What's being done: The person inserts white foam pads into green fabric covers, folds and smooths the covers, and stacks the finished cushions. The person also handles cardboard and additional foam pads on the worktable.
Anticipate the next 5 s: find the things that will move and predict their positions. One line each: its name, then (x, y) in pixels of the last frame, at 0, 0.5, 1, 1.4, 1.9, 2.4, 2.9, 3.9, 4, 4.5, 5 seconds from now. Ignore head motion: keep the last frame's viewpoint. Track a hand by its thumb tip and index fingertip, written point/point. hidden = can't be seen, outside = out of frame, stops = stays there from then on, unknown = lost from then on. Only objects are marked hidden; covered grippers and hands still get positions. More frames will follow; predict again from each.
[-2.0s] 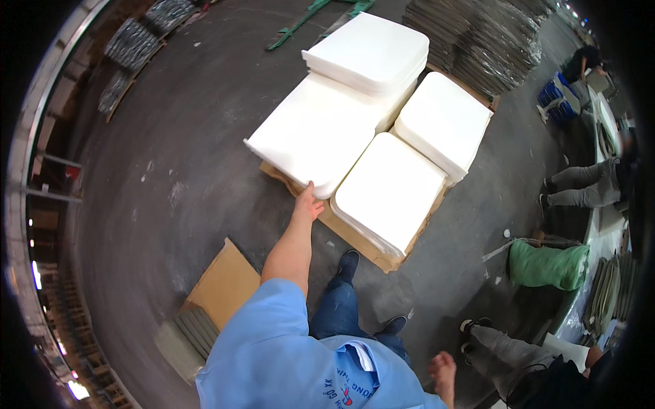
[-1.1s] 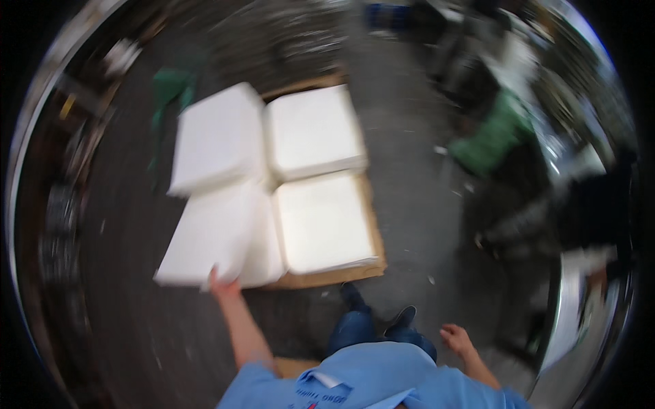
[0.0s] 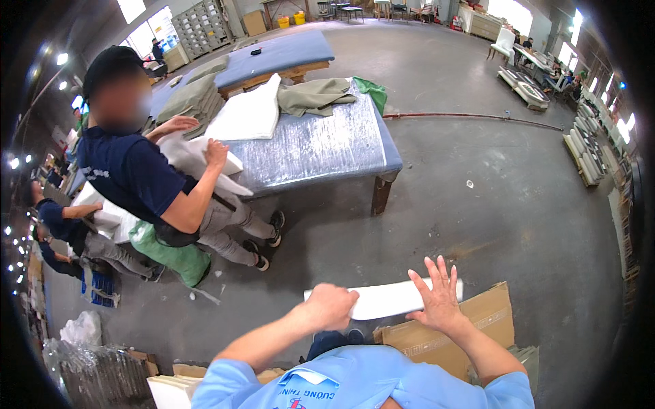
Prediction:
white foam pad: (384, 301) (380, 203) (364, 152) (344, 146) (346, 145) (346, 143) stops
left hand: (342, 313)/(346, 302) (346, 147)/(339, 130) (306, 171)/(319, 179) (317, 165)/(316, 172) (331, 167)/(320, 170) (369, 207)/(362, 212) (337, 181)/(329, 186) (336, 131)/(322, 132) (337, 132)/(323, 134) (341, 135)/(328, 135) (343, 134)/(330, 135)
right hand: (411, 317)/(413, 273) (422, 223)/(425, 211) (410, 141)/(406, 139) (377, 125)/(376, 128) (385, 131)/(386, 131) (407, 152)/(407, 146) (394, 129)/(394, 129) (356, 116)/(355, 116) (349, 106)/(347, 105) (271, 122)/(265, 122) (258, 136)/(260, 139)

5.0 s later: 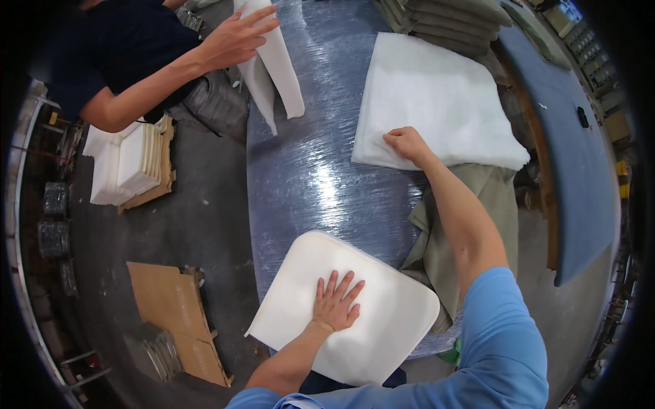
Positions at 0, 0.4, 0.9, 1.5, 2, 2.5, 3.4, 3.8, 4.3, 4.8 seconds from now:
thin white batting sheet: (430, 102) (437, 97) (573, 118) (613, 313) outside (366, 358) (368, 312) (353, 313) stops
right hand: (383, 136)/(384, 140) (480, 93)/(475, 94) unknown

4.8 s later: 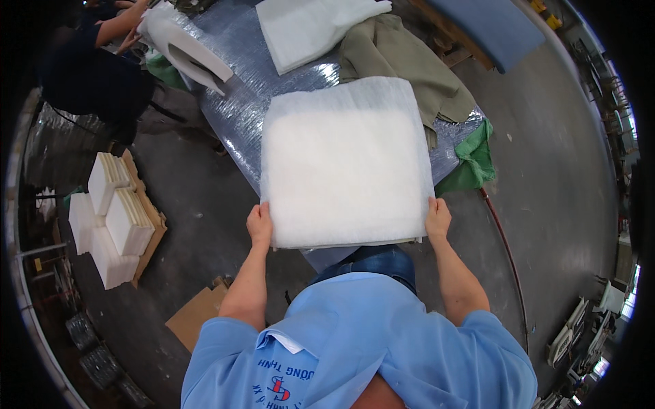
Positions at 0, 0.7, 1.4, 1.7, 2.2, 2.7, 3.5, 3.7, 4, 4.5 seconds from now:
left hand: (266, 199)/(264, 212) (267, 130)/(265, 146) (252, 130)/(256, 139) (269, 117)/(264, 130) (258, 126)/(264, 142) (256, 135)/(256, 148) (255, 161)/(261, 172) (259, 189)/(262, 203) (262, 193)/(264, 204) (253, 210)/(260, 217)
right hand: (432, 196)/(432, 204) (419, 128)/(420, 143) (422, 116)/(418, 128) (411, 105)/(414, 116) (424, 120)/(418, 132) (422, 126)/(420, 136) (424, 150)/(423, 163) (420, 179)/(421, 191) (426, 180)/(429, 190) (420, 219)/(421, 217)

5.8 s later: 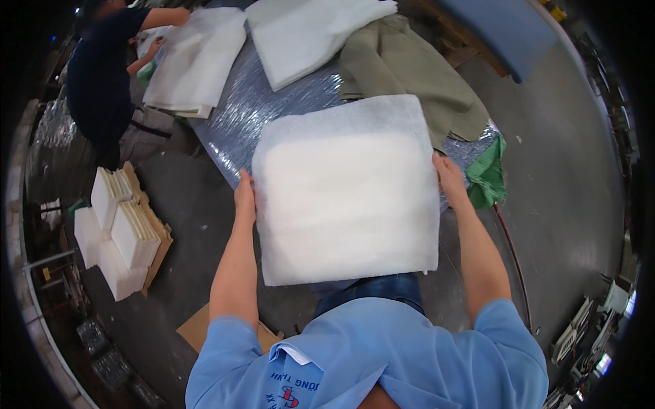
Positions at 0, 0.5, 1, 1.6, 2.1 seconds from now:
left hand: (243, 168)/(258, 178) (249, 147)/(251, 156) (256, 136)/(261, 150) (265, 124)/(266, 131) (254, 122)/(251, 129)
right hand: (433, 154)/(430, 166) (427, 126)/(431, 139) (415, 111)/(419, 130) (412, 100)/(413, 115) (421, 100)/(425, 115)

